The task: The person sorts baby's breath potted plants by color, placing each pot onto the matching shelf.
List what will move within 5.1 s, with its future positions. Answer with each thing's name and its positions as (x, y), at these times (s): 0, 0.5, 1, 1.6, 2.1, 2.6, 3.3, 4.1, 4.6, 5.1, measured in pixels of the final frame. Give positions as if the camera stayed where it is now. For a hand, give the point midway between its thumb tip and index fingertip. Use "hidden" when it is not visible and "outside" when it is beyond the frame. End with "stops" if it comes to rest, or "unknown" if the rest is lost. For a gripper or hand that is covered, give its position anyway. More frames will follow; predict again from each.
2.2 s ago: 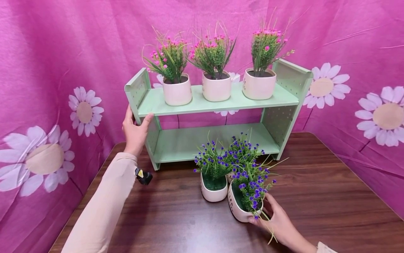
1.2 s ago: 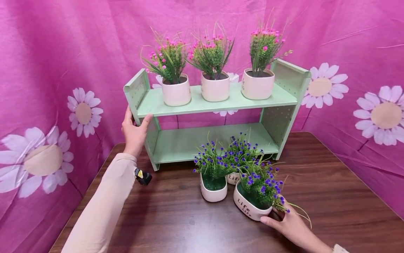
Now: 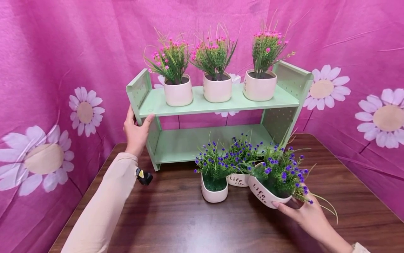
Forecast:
white pot with purple flowers: (274, 183) (286, 164) (286, 146) (287, 136) (289, 133) (275, 137) (268, 136) (264, 135) (261, 133) (257, 132)
right hand: (285, 189) (298, 172) (294, 155) (295, 145) (296, 142) (288, 145) (279, 146) (278, 145) (275, 144) (271, 142)

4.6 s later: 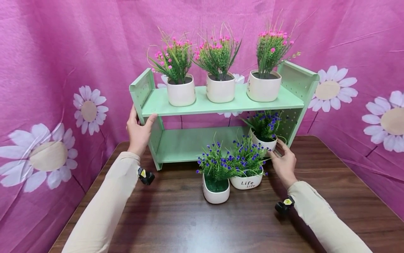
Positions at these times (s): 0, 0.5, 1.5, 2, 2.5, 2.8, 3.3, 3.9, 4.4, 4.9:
white pot with purple flowers: (247, 170) (247, 170) (247, 170) (247, 170) (247, 170) (247, 170) (244, 172) (233, 175) (227, 178) (230, 176)
white pot with purple flowers: (216, 180) (216, 180) (216, 180) (216, 180) (216, 180) (216, 180) (216, 180) (204, 183) (197, 185) (197, 185)
right hand: (278, 145) (275, 143) (276, 146) (279, 155) (270, 168) (265, 169) (262, 173) (247, 178) stops

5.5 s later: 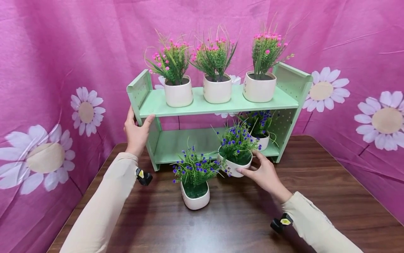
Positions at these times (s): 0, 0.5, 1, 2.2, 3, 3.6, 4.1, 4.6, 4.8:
white pot with purple flowers: (236, 155) (232, 143) (228, 139) (222, 137) (219, 133) stops
right hand: (248, 161) (245, 148) (239, 143) (234, 146) (230, 141) (230, 141) (231, 143) (230, 151) (230, 156)

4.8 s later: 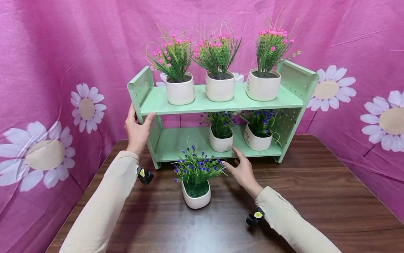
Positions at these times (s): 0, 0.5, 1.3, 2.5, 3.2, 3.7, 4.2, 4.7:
white pot with purple flowers: (196, 184) (196, 184) (196, 184) (196, 185) (193, 173) (190, 156) (188, 144) (187, 137)
right hand: (232, 155) (225, 177) (203, 193) (202, 192) (199, 179) (194, 162) (191, 149) (190, 141)

